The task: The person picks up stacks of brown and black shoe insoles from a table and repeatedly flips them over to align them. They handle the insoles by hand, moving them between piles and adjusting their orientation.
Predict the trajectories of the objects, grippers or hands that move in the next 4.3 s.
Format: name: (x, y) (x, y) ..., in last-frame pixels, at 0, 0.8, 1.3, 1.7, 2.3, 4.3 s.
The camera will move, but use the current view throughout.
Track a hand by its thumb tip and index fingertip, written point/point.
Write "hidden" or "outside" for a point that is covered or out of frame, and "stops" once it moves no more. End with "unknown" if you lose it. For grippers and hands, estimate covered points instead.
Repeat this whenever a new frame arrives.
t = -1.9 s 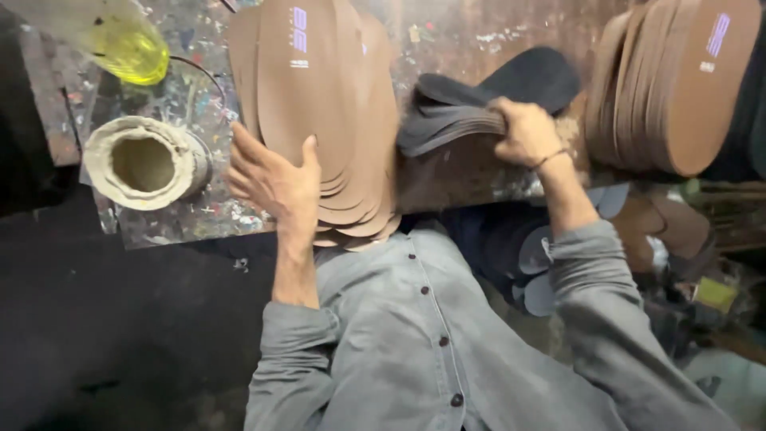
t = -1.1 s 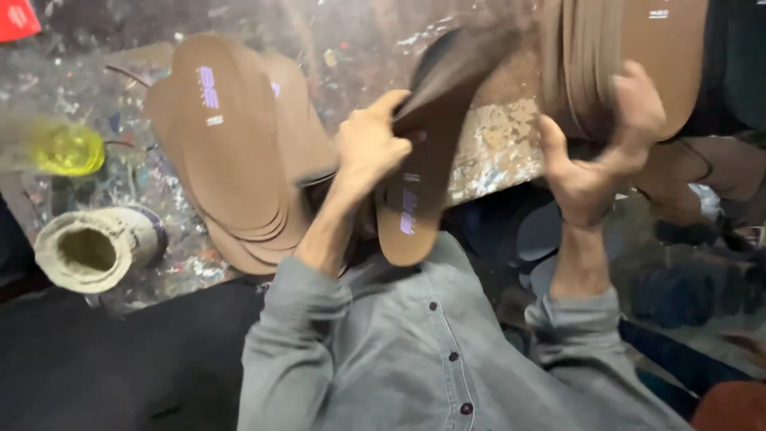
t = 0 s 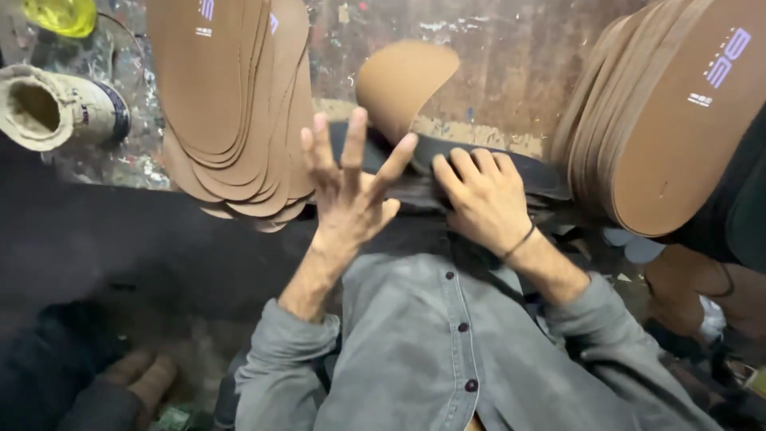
small stack of brown and black insoles: (431, 174) (446, 198) (413, 181) (431, 132) (455, 162) (686, 128)
left hand: (402, 189)/(395, 136) (386, 212)/(389, 166) (341, 195)/(332, 174) (447, 249)/(454, 240) (422, 153)/(443, 133) (659, 234)/(603, 189)
right hand: (453, 190)/(440, 157) (513, 229)/(523, 190) (494, 203)/(481, 168) (490, 148)/(484, 112) (496, 200)/(488, 155) (734, 34)/(743, 28)

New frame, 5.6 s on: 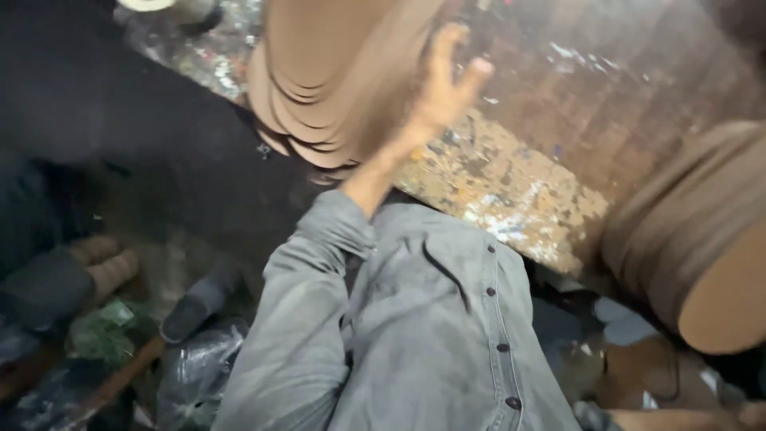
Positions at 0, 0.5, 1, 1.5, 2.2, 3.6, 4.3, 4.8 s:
large stack of brown and black insoles: (341, 66) (331, 46) (326, 36) (339, 60) (399, 77) (369, 103) (416, 67) (353, 109)
left hand: (495, 74)/(480, 35) (285, 16)/(248, 7) (310, 77)/(328, 69) (336, 114)/(352, 60) (326, 77)/(305, 51) (350, 110)/(371, 89) (373, 92)/(410, 49) (303, 94)/(256, 9)
right hand: (753, 218)/outside (422, 69)/(415, 77) (388, 84)/(392, 66) (401, 118)/(407, 96) (425, 125)/(459, 79) (429, 138)/(425, 92) (445, 132)/(522, 134) (409, 149)/(405, 113)

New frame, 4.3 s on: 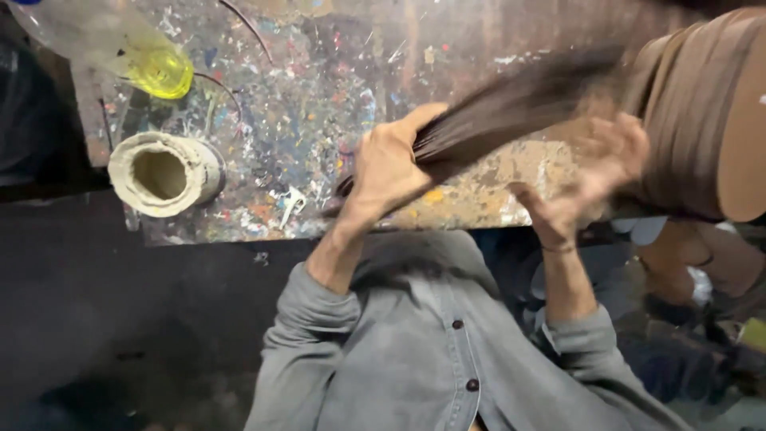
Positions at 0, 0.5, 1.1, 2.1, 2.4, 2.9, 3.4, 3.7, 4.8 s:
large stack of brown and black insoles: (473, 126) (414, 182) (429, 185) (425, 180) (425, 160) (429, 144) (420, 175) (414, 194) (410, 178)
left hand: (422, 159)/(437, 112) (348, 191)/(287, 147) (376, 199)/(366, 142) (355, 196)/(366, 164) (380, 200)/(330, 123) (358, 167)/(376, 133) (366, 190)/(364, 153) (349, 206)/(353, 173) (389, 214)/(410, 203)
right hand: (513, 160)/(599, 133) (462, 185)/(447, 160) (486, 222)/(517, 179) (491, 201)/(485, 170) (478, 210)/(512, 156) (483, 179)/(483, 142) (472, 179)/(473, 147) (479, 209)/(476, 181) (451, 219)/(440, 184)

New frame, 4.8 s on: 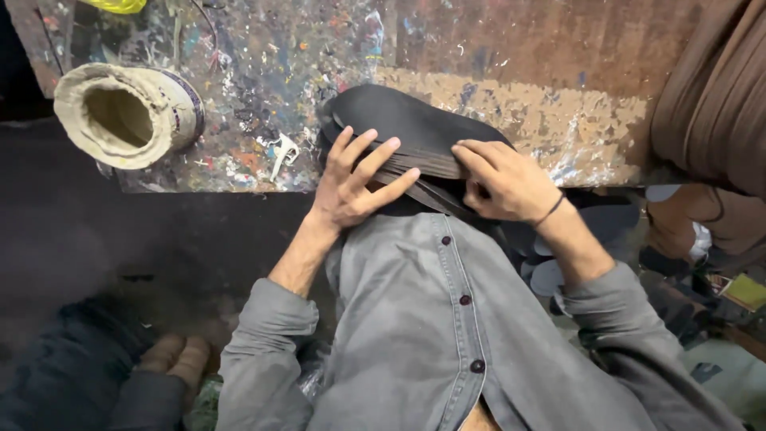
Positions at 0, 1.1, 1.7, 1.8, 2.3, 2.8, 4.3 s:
large stack of brown and black insoles: (419, 144) (422, 147) (416, 135) (414, 134) (423, 162) (426, 153) (447, 140)
left hand: (391, 184)/(416, 174) (398, 174)/(416, 166) (408, 174)/(425, 169) (399, 166)/(430, 163) (390, 169)/(408, 170) (399, 169)/(419, 144) (409, 139)/(428, 129)
right hand: (461, 192)/(452, 152) (470, 176)/(462, 143) (468, 157)/(473, 120) (459, 167)/(465, 119) (595, 68)/(595, 35) (463, 214)/(454, 155) (507, 181)/(503, 148)

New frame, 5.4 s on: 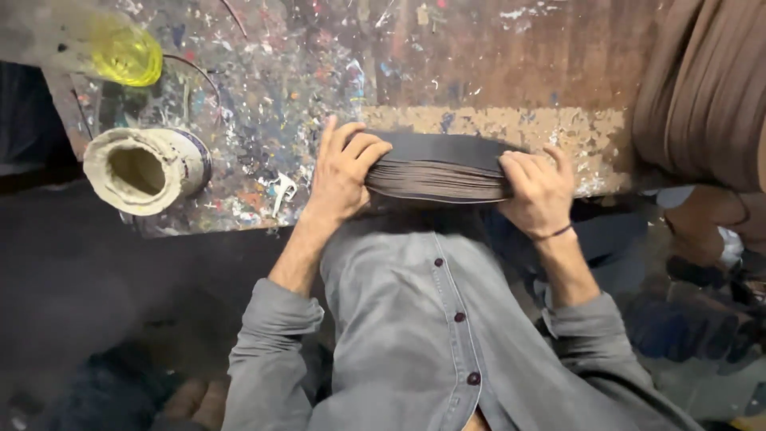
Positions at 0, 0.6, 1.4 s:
large stack of brown and black insoles: (437, 168) (421, 164) (407, 165)
left hand: (375, 172)/(385, 140) (360, 175)/(321, 119) (370, 180)/(346, 142)
right hand: (500, 181)/(502, 148) (493, 193)/(513, 153) (462, 192)/(460, 148)

